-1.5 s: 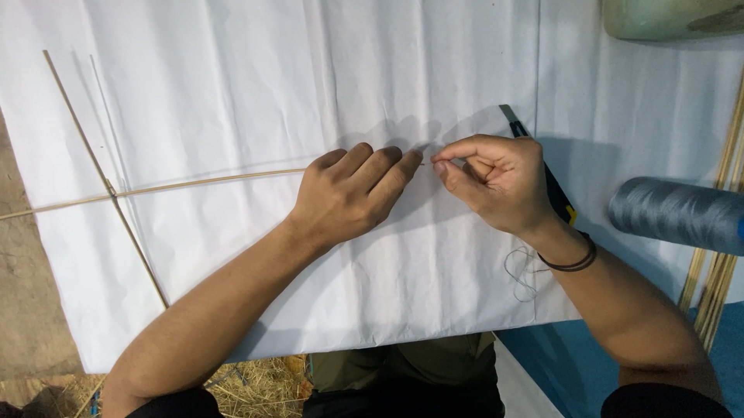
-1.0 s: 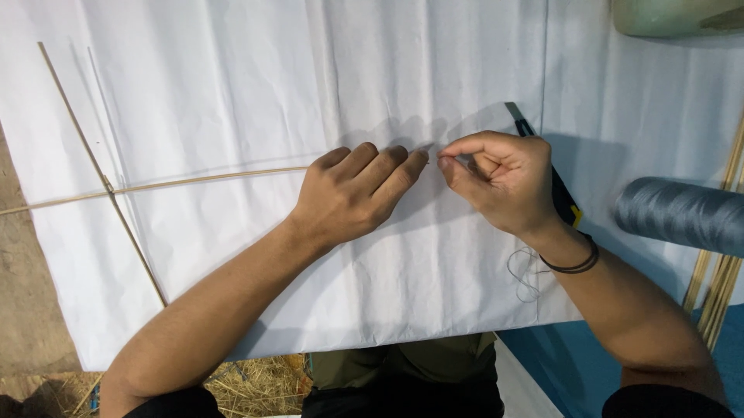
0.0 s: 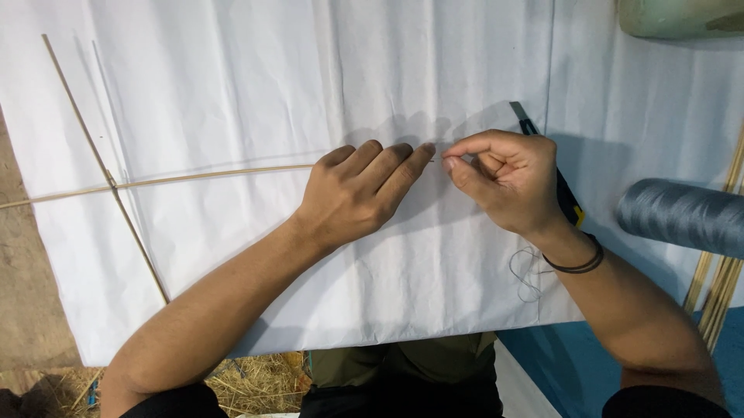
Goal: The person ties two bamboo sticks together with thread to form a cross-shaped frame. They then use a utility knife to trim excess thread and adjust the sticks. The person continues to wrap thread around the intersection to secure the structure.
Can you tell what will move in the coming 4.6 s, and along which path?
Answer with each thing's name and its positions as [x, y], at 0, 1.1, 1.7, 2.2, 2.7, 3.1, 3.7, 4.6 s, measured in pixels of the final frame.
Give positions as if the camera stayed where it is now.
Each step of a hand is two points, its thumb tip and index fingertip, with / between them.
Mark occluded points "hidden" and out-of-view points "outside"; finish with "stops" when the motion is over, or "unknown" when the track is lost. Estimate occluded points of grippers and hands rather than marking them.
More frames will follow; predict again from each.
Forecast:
cross-shaped bamboo stick frame: [114, 186] [112, 192] [113, 190] [110, 190] [109, 192] [105, 196] [106, 198] [115, 193]
left hand: [413, 162]/[427, 151] [417, 166]/[419, 162] [419, 168]/[421, 164] [422, 169]/[421, 166] [419, 164]/[418, 162] [419, 165]/[418, 160] [416, 170]/[419, 161] [418, 165]/[424, 160]

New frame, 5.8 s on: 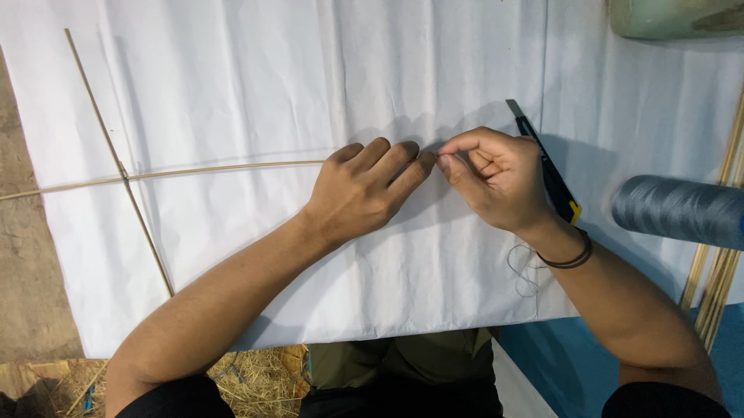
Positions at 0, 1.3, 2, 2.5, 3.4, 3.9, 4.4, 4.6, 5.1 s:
right hand: [443, 156]/[442, 158] [444, 148]/[438, 153] [446, 150]/[442, 151] [441, 155]/[436, 159] [445, 163]/[439, 172] [454, 169]/[446, 178] [449, 169]/[442, 173] [448, 159]/[440, 158] [442, 151]/[438, 138]

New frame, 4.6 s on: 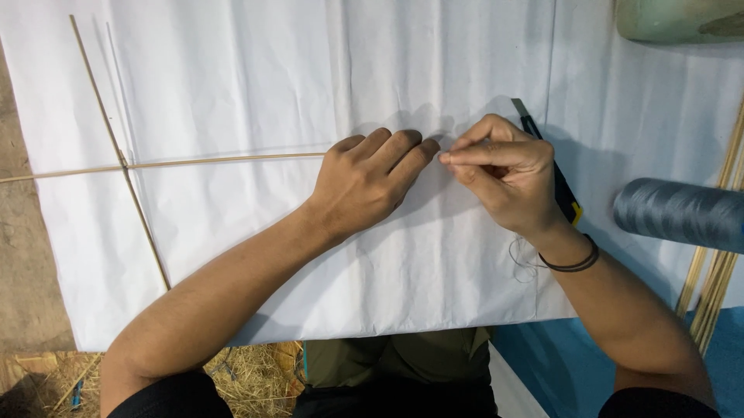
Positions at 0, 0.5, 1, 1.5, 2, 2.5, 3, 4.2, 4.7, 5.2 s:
length of thin grey thread: [518, 246] [516, 248] [499, 157] [514, 252] [513, 257] [515, 250] [515, 253] [515, 246] [515, 255] [513, 256]
left hand: [424, 153]/[427, 149] [427, 155]/[429, 151] [421, 149]/[430, 148] [429, 156]/[433, 151] [425, 152]/[428, 150] [429, 159]/[431, 157] [431, 162]/[431, 159] [434, 167]/[434, 166] [428, 155]/[431, 149] [426, 156]/[431, 152]
right hand: [452, 157]/[444, 156] [447, 149]/[443, 135] [500, 164]/[517, 134] [444, 163]/[437, 152] [450, 157]/[448, 160] [444, 149]/[445, 152] [453, 149]/[450, 156] [453, 148]/[447, 157] [443, 166]/[437, 171] [459, 167]/[452, 177]

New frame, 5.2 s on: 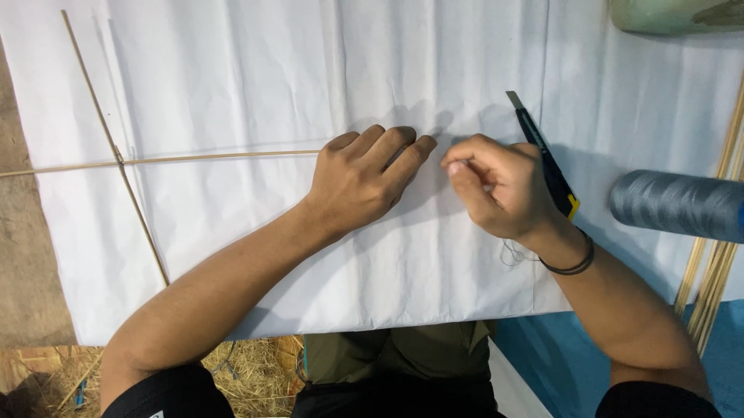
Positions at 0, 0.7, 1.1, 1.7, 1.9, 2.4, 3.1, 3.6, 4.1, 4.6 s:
length of thin grey thread: [509, 248] [508, 252] [508, 261] [509, 253] [509, 251] [508, 252] [433, 144] [431, 146] [432, 153] [437, 156]
right hand: [455, 160]/[448, 170] [449, 164]/[433, 159] [466, 170]/[441, 178] [446, 172]/[431, 182] [451, 168]/[432, 182] [450, 147]/[438, 134] [438, 146]/[434, 125] [438, 147]/[433, 124] [422, 170]/[447, 143] [425, 191]/[449, 181]

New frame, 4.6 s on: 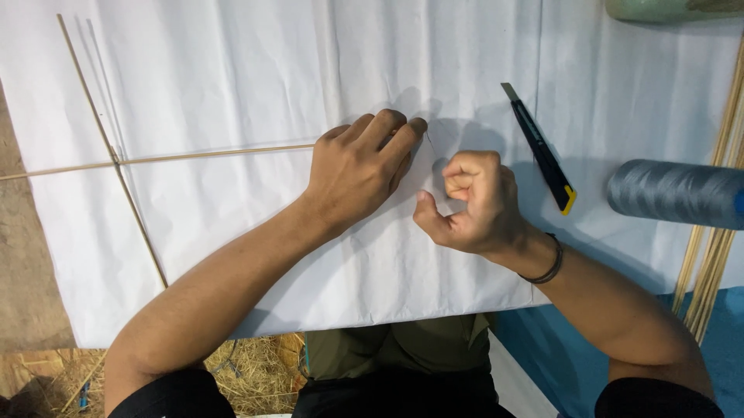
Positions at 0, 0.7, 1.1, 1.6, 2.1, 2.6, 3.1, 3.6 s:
cross-shaped bamboo stick frame: [116, 163] [107, 168] [105, 169] [7, 222] [124, 291] [148, 219] [169, 273] [67, 275]
length of thin grey thread: [434, 150] [429, 181] [423, 210] hidden hidden hidden hidden hidden
black and yellow utility knife: [539, 149] [539, 149] [539, 149] [539, 149] [539, 149] [526, 136] [610, 123] [610, 123]
left hand: [409, 135]/[414, 131] [405, 131]/[411, 125] [404, 131]/[415, 123] [392, 91]/[411, 82] [219, 286]/[196, 269] [262, 413]/[282, 377] outside/[325, 400] outside
right hand: [423, 185]/[447, 174] [437, 234]/[441, 249] [448, 264]/[434, 258] [601, 333]/[596, 301] [698, 341]/[722, 327] [538, 134]/[532, 108] [512, 111]/[532, 102] [575, 195]/[575, 199]

